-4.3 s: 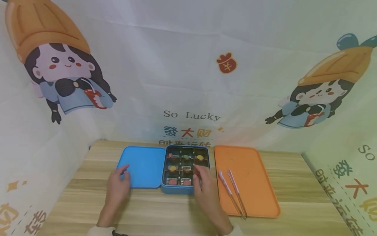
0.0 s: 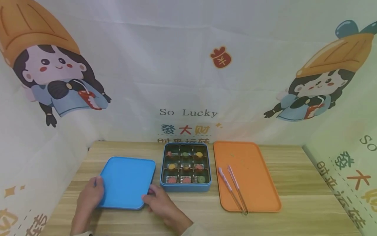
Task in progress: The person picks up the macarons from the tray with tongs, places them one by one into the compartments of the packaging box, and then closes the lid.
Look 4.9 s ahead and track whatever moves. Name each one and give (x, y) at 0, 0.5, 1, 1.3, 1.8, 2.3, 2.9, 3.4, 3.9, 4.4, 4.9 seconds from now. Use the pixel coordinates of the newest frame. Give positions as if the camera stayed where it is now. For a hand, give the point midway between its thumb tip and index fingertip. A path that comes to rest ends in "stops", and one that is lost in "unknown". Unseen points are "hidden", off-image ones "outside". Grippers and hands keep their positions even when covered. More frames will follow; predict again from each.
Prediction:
blue square box lid: (125, 182) (127, 175) (135, 168) (139, 166) (147, 166) (150, 166) (154, 164) (157, 161) (159, 156) (160, 149) (160, 147)
left hand: (99, 172) (100, 164) unknown
right hand: (142, 186) (145, 179) (155, 170) (159, 167) (167, 166) (171, 167) (175, 164) (180, 158) (182, 155) (184, 151) (187, 146)

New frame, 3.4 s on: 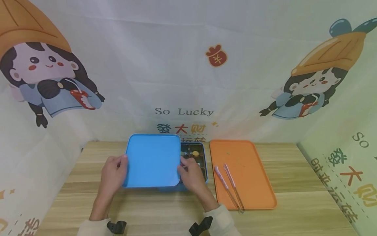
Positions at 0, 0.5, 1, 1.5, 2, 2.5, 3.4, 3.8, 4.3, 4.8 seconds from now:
blue square box lid: (153, 161) (155, 156) (156, 149) (156, 146) (156, 152) (163, 150) (175, 152) (178, 154) (179, 157) (180, 161)
left hand: (126, 153) (127, 151) (124, 146) (124, 145) (125, 146) (134, 147) (148, 155) (153, 155) (155, 159) (157, 162)
right hand: (176, 157) (178, 154) (180, 150) (184, 146) (187, 146) (189, 145) (193, 151) (195, 153) (195, 153) (194, 158)

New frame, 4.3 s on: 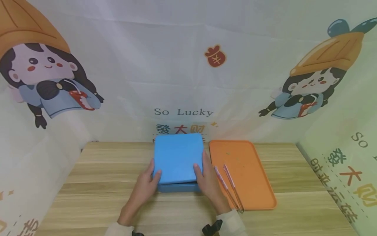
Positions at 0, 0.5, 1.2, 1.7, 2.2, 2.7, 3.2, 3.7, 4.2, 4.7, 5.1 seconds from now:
left hand: (155, 160) (156, 163) (157, 163) (157, 163) (157, 162) (158, 155) (160, 152) (159, 154) (159, 151) unknown

